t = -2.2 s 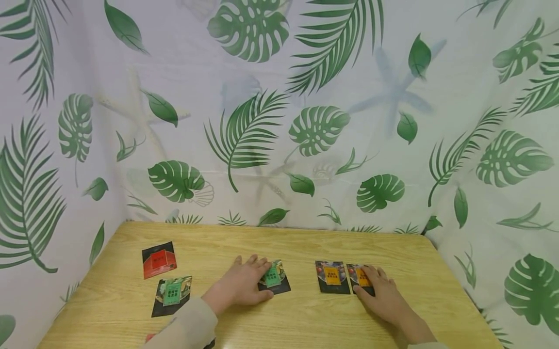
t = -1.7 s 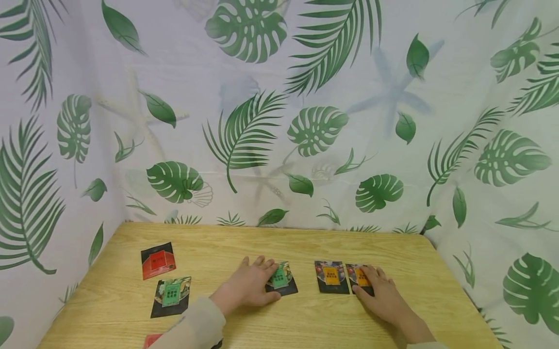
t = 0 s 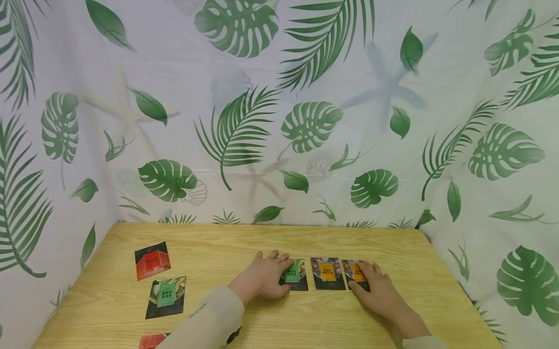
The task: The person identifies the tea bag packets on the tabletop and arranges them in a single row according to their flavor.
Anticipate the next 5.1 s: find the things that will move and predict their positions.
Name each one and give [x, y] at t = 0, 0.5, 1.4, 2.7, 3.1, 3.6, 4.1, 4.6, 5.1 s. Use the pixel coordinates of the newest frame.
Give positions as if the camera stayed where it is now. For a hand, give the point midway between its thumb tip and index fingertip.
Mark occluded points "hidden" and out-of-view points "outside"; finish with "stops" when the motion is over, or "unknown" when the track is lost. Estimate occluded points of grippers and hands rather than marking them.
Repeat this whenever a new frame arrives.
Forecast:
left hand: [301, 264] [302, 263] [298, 261] [243, 266] [227, 272] [211, 284] [205, 287] [201, 286] [196, 285]

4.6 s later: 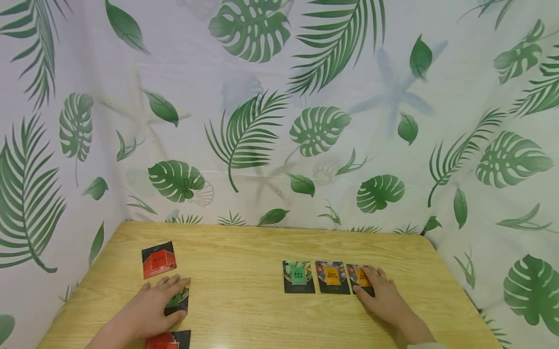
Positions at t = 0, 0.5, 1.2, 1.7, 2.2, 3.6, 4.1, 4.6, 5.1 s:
green and black tea bag packet: [174, 297] [173, 294] [185, 288] [184, 288] [185, 285] hidden [216, 283] [224, 280] [228, 277]

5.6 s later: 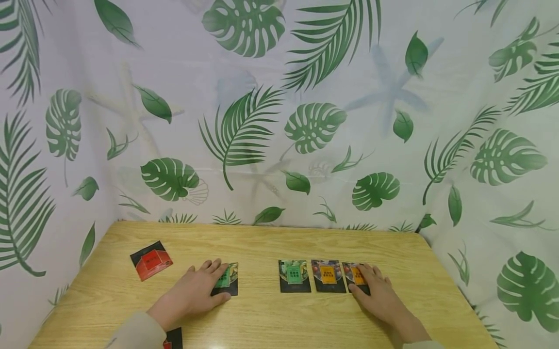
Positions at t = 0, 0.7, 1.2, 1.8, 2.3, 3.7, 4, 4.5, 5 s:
green and black tea bag packet: [223, 279] hidden hidden [238, 278] [243, 279] hidden hidden [258, 276] [256, 276]

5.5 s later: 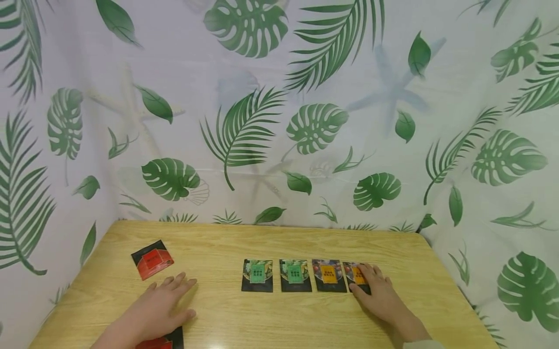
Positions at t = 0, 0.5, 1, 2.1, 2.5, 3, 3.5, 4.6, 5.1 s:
red and black tea bag packet: [162, 343] [162, 343] [166, 339] [172, 330] [176, 318] [179, 305] [184, 302] [188, 300] [190, 297]
left hand: [214, 287] [202, 303] [199, 308] [199, 314] [203, 305] [205, 295] [209, 293] [211, 288] [214, 286]

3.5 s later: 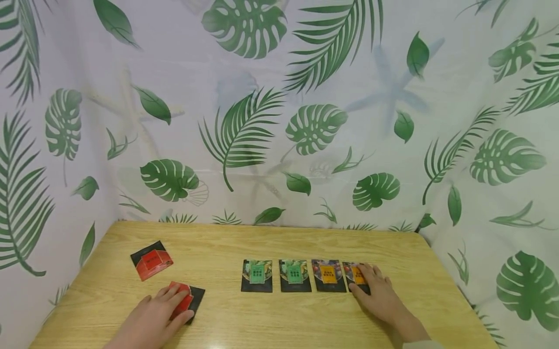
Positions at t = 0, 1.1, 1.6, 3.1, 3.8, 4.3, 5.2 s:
red and black tea bag packet: [183, 302] [187, 301] [189, 297] [205, 283] [214, 277] [219, 276] [222, 274]
left hand: [209, 293] [211, 289] [213, 287] [228, 275] [240, 269] [244, 268] [247, 266]

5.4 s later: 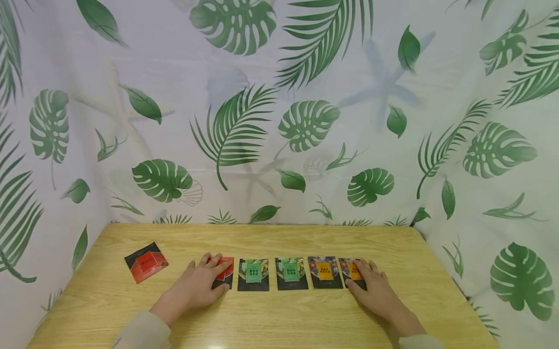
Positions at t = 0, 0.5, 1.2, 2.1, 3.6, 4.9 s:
red and black tea bag packet: [146, 263] [146, 263] [147, 262] [148, 264] [159, 270] [171, 275]

